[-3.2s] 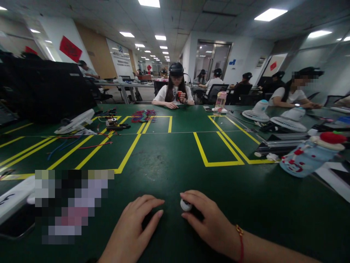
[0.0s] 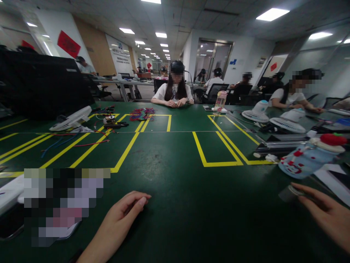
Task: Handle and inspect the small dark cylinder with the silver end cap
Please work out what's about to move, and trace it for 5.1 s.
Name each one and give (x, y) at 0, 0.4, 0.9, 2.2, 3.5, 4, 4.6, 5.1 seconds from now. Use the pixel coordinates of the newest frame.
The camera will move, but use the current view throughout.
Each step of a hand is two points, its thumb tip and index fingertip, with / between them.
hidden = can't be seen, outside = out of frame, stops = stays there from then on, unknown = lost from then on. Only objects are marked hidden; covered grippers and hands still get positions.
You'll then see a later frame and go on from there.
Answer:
small metal cylinder with silver end cap: (288, 193) (210, 202) (185, 206) (279, 190) (279, 190) (282, 192) (185, 203) (186, 201)
tiny dark metal gear: hidden hidden hidden (179, 212) hidden hidden (186, 201) (183, 205)
left hand: (146, 199)/(150, 198) (150, 203)/(154, 202) (184, 204)/(192, 204) (151, 202)/(156, 195) (151, 204)/(156, 200) (152, 203)/(157, 199) (166, 206)/(172, 198) (184, 198)/(189, 201)
right hand: (297, 196)/(298, 188) (220, 209)/(213, 193) (187, 218)/(188, 194) (180, 219)/(176, 208) unknown

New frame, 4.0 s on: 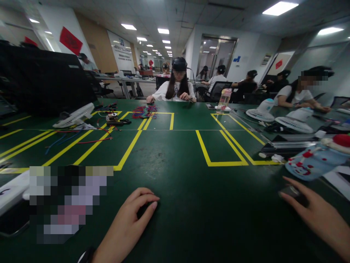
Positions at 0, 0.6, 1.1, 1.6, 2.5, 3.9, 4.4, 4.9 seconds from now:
small metal cylinder with silver end cap: (290, 193) (191, 204) (192, 202) (195, 204) (291, 193) (286, 192) (185, 219) (181, 217)
tiny dark metal gear: hidden (191, 201) (188, 205) (185, 210) hidden hidden hidden hidden
left hand: (156, 203)/(161, 199) (171, 206)/(177, 198) (190, 198)/(195, 201) (183, 210)/(189, 208) (154, 203)/(160, 196) (155, 207)/(162, 202) (185, 232)/(188, 203) (186, 231)/(183, 205)
right hand: (280, 190)/(286, 176) (189, 219)/(189, 182) (188, 216)/(188, 193) (196, 215)/(192, 193) (188, 219)/(182, 206) (290, 199)/(294, 182) (191, 202)/(178, 204) (188, 205)/(176, 217)

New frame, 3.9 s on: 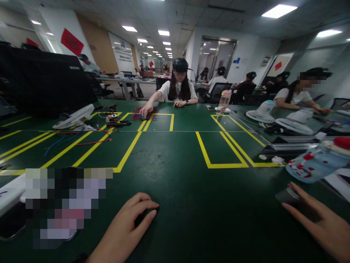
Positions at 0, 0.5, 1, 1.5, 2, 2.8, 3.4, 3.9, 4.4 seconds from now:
small metal cylinder with silver end cap: (287, 196) (184, 225) (181, 222) (194, 198) (190, 187) (194, 202) (193, 205) (265, 196) (296, 201)
left hand: (154, 210)/(161, 205) (184, 237)/(188, 207) (186, 236)/(182, 210) (194, 211)/(196, 185) (181, 205)/(177, 182) (179, 203)/(184, 190) (180, 205)/(184, 203) (160, 201)/(165, 188) (142, 197)/(145, 190)
right hand: (291, 203)/(295, 185) (191, 206)/(178, 208) (188, 209)/(175, 222) (200, 189)/(186, 196) (204, 196)/(189, 176) (192, 220)/(181, 192) (195, 217)/(190, 198) (263, 204)/(266, 186) (213, 215)/(206, 195)

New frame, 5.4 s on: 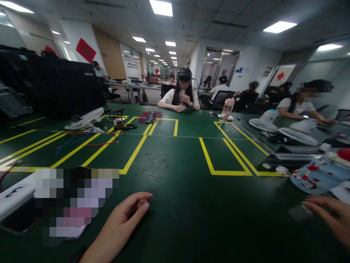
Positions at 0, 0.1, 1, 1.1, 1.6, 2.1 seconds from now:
small metal cylinder with silver end cap: (300, 212) (300, 212) (243, 210) (239, 210) (189, 217) (199, 215)
left hand: (147, 203)/(151, 196) (147, 203)/(151, 196) (149, 205)/(154, 201) (149, 205)/(153, 201) (187, 217)/(193, 212) (187, 215)/(194, 216)

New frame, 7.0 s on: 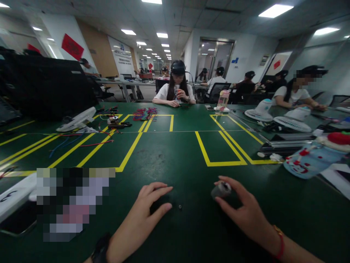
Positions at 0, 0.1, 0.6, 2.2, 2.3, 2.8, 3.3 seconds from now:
small metal cylinder with silver end cap: (221, 191) (241, 185) (296, 192) (277, 185) (220, 197) (184, 202) (191, 203)
tiny dark metal gear: (180, 207) (180, 207) (180, 207) hidden hidden (184, 201) (182, 200)
left hand: (167, 204)/(174, 190) (160, 201)/(166, 190) (155, 198)/(157, 191) (155, 198)/(158, 196) (156, 199)/(159, 196) (177, 205)/(184, 196) (180, 200)/(185, 200)
right hand: (221, 199)/(220, 179) (241, 193)/(243, 176) (237, 201)/(237, 181) (270, 194)/(271, 178) (228, 205)/(223, 184) (187, 216)/(185, 191) (195, 216)/(190, 198)

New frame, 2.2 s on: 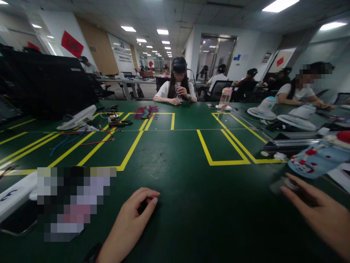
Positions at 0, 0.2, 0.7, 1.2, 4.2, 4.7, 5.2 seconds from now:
small metal cylinder with silver end cap: (283, 186) (224, 198) (187, 203) (194, 204) (261, 192) (188, 202) (196, 201)
left hand: (157, 198)/(160, 196) (158, 199)/(161, 197) (180, 206)/(186, 197) (183, 200)/(187, 200) (161, 203)/(164, 208) (178, 208)/(182, 196) (187, 206)/(188, 206)
right hand: (275, 195)/(276, 178) (232, 206)/(227, 184) (190, 217)/(187, 191) (198, 217)/(192, 198) (258, 208)/(253, 186) (191, 218)/(192, 179) (198, 214)/(192, 193)

